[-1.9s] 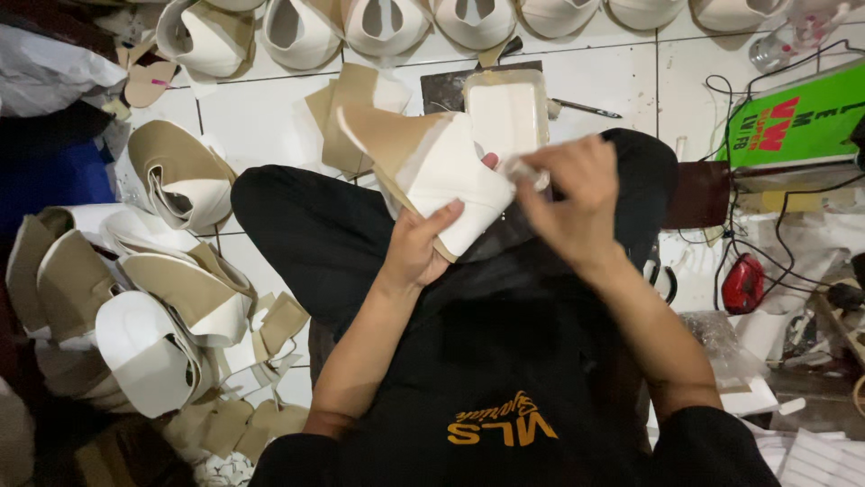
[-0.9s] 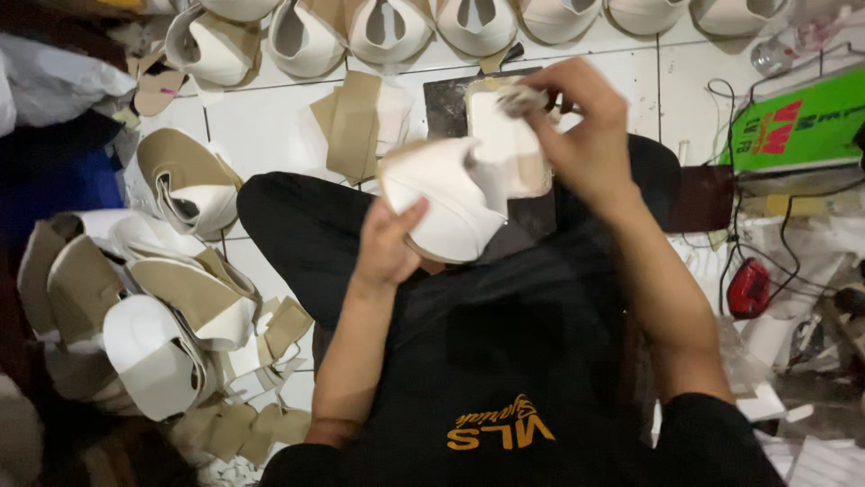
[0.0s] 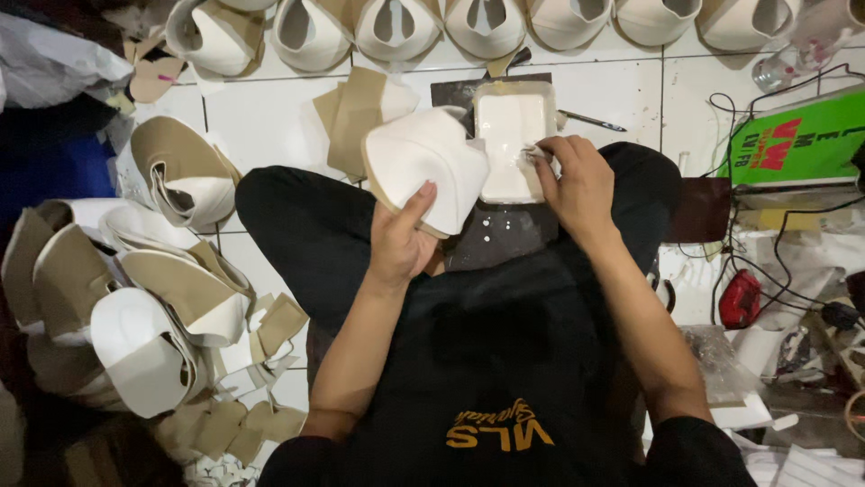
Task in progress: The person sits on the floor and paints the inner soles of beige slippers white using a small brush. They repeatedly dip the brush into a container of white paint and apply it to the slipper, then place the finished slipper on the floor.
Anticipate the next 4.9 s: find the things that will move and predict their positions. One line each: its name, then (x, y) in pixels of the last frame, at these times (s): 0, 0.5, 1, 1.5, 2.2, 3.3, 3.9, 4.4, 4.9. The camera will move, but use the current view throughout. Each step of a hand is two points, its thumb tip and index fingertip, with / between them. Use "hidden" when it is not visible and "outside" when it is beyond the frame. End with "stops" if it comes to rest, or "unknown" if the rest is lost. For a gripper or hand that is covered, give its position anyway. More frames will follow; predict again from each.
beige and white slipper upper: (424, 169) (456, 176) (455, 180) (438, 158) (437, 163) (451, 179) (412, 169) (426, 170) (462, 181)
small white paint applicator wad: (535, 153) (524, 157) (502, 181) (495, 143) (458, 184) (514, 146) (515, 125) (527, 191) (510, 132)
left hand: (427, 196)/(419, 153) (450, 203)/(453, 164) (443, 192)/(457, 157) (459, 190)/(441, 146) (395, 154)/(448, 140) (397, 166)/(456, 133) (359, 130)/(401, 129) (419, 154)/(425, 139) (475, 153)/(487, 149)
right hand: (539, 166)/(543, 154) (530, 167)/(533, 152) (510, 196)/(503, 175) (499, 148)/(498, 136) (465, 191)/(460, 183) (523, 155)/(531, 156) (514, 133)/(521, 129) (533, 208)/(535, 196) (524, 140)/(516, 136)

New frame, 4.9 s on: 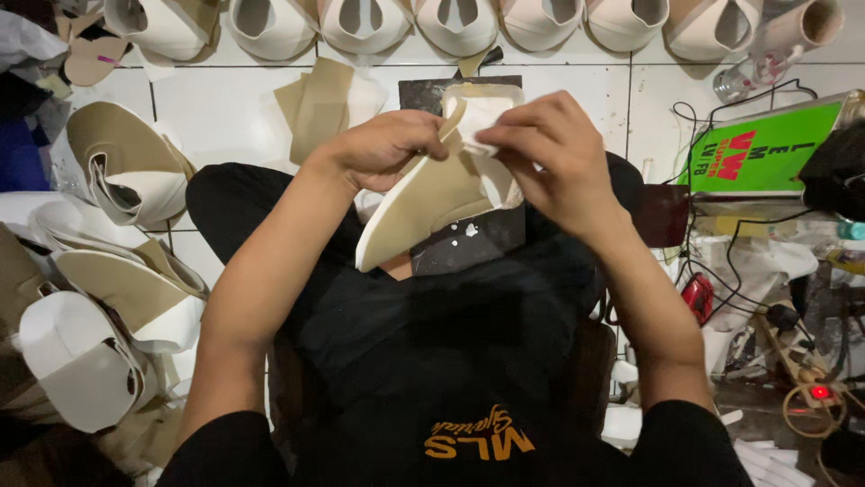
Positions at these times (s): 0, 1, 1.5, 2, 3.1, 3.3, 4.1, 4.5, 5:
beige and white slipper upper: (430, 187) (421, 160) (430, 167) (425, 171) (436, 179) (436, 182) (440, 166) (437, 175) (438, 184)
small white paint applicator wad: (478, 141) (467, 142) (461, 141) (467, 150) (480, 148) (506, 153) (420, 205) (484, 138) (512, 177)
left hand: (443, 159)/(456, 154) (422, 134)/(449, 135) (430, 162)/(433, 139) (429, 179)/(431, 149) (447, 208)/(447, 174) (434, 208)/(434, 172) (449, 226)/(467, 195) (451, 223)/(456, 188) (436, 220)/(437, 178)
right hand: (493, 149)/(484, 146) (479, 136)/(474, 148) (477, 145)/(466, 143) (485, 159)/(472, 153) (489, 158)/(484, 151) (512, 159)/(509, 155) (432, 216)/(426, 213) (491, 149)/(489, 140) (518, 187)/(517, 180)

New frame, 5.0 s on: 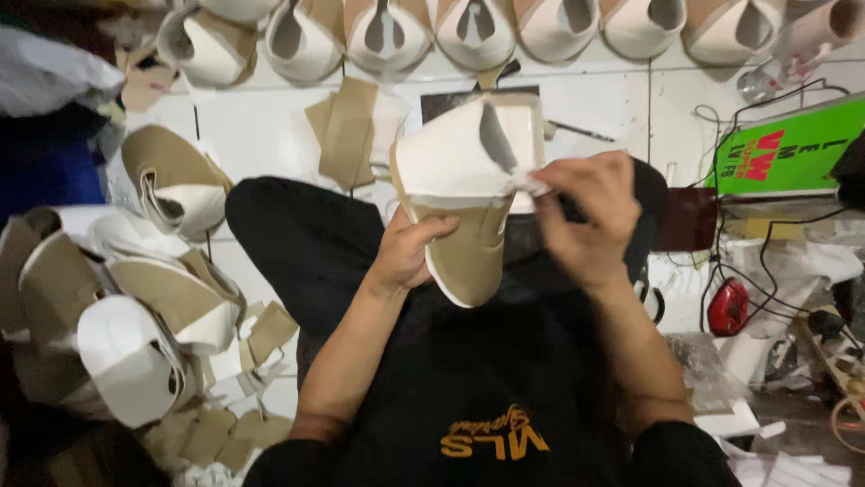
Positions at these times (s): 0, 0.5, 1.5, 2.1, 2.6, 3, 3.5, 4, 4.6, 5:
beige and white slipper upper: (457, 193) (456, 179) (438, 211) (437, 219) (385, 109) outside outside outside hidden hidden
small white paint applicator wad: (527, 183) (448, 219) (478, 214) (512, 198) (578, 130) (594, 154) (591, 159) (575, 180) (514, 173) (531, 157)
left hand: (456, 229)/(456, 188) (467, 241)/(480, 198) (432, 191)/(460, 153) (446, 229)/(445, 184) (372, 97)/(368, 65) unknown
right hand: (533, 192)/(531, 185) (460, 225)/(450, 221) (482, 221)/(479, 214) (505, 199)/(503, 194) (581, 140)/(583, 133) (605, 165)/(604, 155) (603, 167)/(600, 161) (587, 185)/(586, 178) (528, 180)/(521, 174) (533, 177)/(534, 154)

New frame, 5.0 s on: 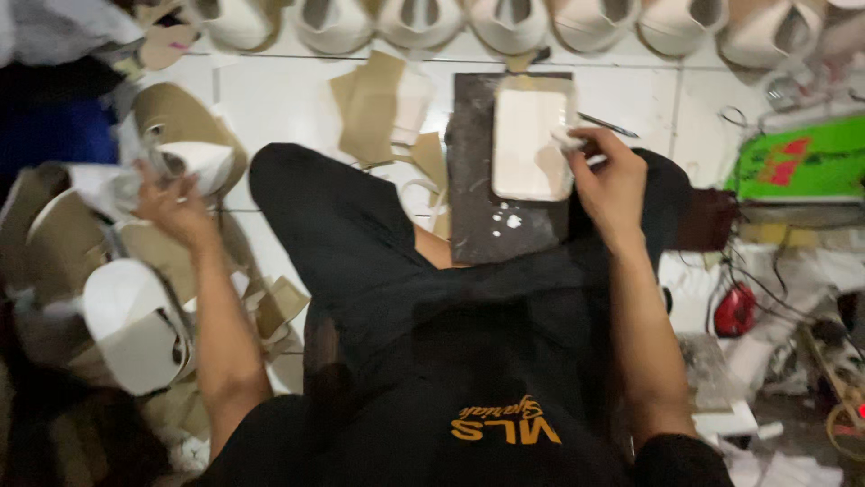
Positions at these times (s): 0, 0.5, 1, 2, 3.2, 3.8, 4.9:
beige and white slipper upper: (186, 146) (309, 213) (309, 208) (351, 177) (377, 139) (409, 115) (456, 145)
small white paint applicator wad: (568, 141) (545, 125) (536, 128) (544, 185) (549, 187) (571, 175) (525, 166)
left hand: (187, 168)/(186, 172) (335, 261)/(337, 249) (318, 237)/(239, 243) (272, 218)/(328, 190) (353, 154)/(366, 123) (435, 156)/(425, 122) (481, 160)/(495, 147)
right hand: (567, 161)/(572, 138) (545, 141)/(547, 124) (535, 143)/(537, 132) (540, 201)/(552, 190) (549, 203)/(559, 190) (574, 192)/(576, 175) (526, 198)/(529, 191)

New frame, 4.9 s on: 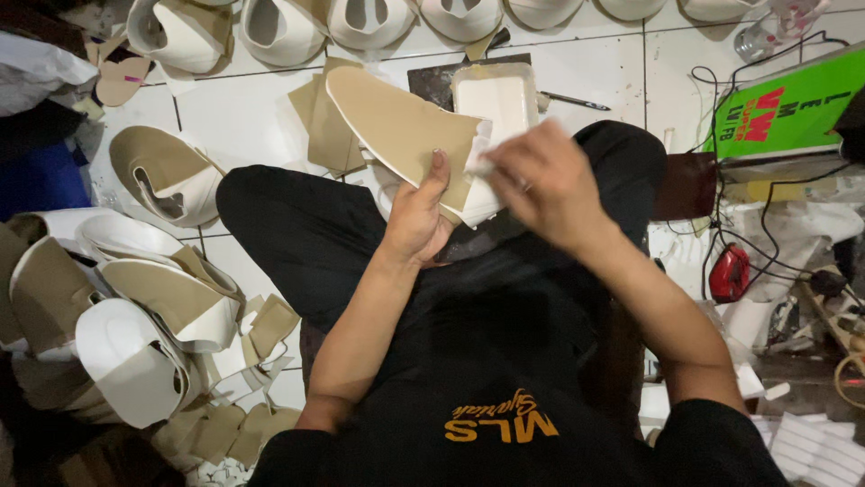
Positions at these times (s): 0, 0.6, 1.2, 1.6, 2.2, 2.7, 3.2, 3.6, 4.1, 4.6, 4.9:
beige and white slipper upper: (416, 146) (425, 154) (415, 153) (411, 154) (408, 151) (411, 160) (421, 165) (379, 164) (383, 179) (409, 179) (434, 201)
small white paint applicator wad: (478, 162) (490, 136) (454, 213) (481, 155) (468, 176) (465, 190) (487, 166) (497, 106) (504, 128) (465, 194) (417, 178)
left hand: (439, 160)/(453, 145) (445, 167)/(450, 150) (433, 169)/(436, 150) (443, 184)/(440, 158) (438, 179)/(436, 155) (430, 169)/(428, 150) (435, 194)/(431, 165) (371, 165)/(377, 151) (381, 199)/(378, 184) (426, 229)/(428, 204) (440, 247)/(450, 224)
right hand: (484, 194)/(486, 188) (500, 150)/(499, 139) (468, 212)/(467, 208) (491, 172)/(491, 164) (477, 196)/(476, 186) (466, 219)/(472, 218) (494, 167)/(493, 157) (503, 116)/(504, 107) (508, 144)/(512, 132) (481, 200)/(469, 188) (434, 186)/(423, 183)

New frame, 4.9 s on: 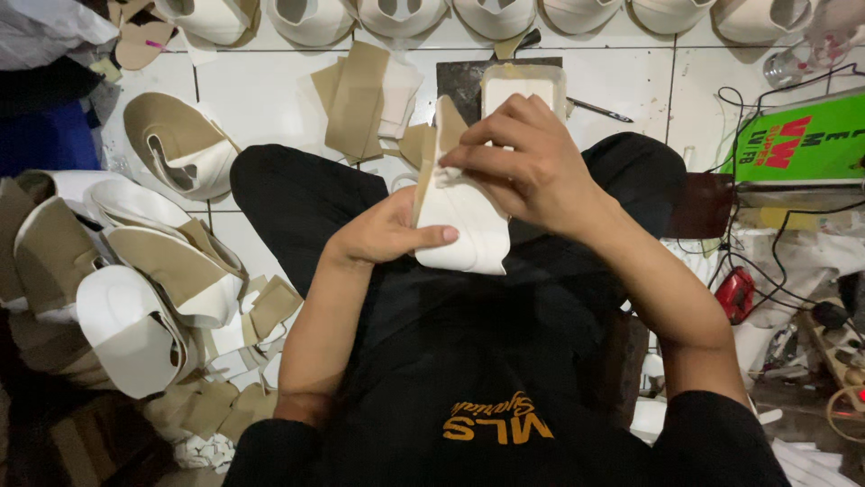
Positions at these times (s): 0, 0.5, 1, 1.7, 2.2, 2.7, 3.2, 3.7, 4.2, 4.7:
beige and white slipper upper: (457, 196) (430, 170) (436, 175) (443, 173) (443, 177) (436, 183) (435, 178) (435, 186) (451, 185) (435, 185)
small white paint applicator wad: (447, 170) (477, 214) (495, 216) (495, 224) (501, 226) (527, 181) (488, 207) (532, 190) (571, 202) (554, 197)
left hand: (458, 243)/(471, 221) (443, 203)/(450, 172) (435, 205)/(430, 172) (450, 235)/(446, 182) (446, 207)/(433, 161) (469, 227)/(452, 175) (484, 231)/(459, 179) (496, 241)/(483, 190) (498, 245)/(487, 197) (504, 248)/(497, 210)
right hand: (464, 181)/(453, 177) (506, 215)/(484, 210) (510, 220)/(498, 223) (522, 226)/(503, 215) (537, 234)/(511, 219) (520, 208)/(524, 201) (500, 210)/(511, 204) (536, 213)/(543, 206) (555, 216)/(564, 206) (542, 220)/(549, 209)

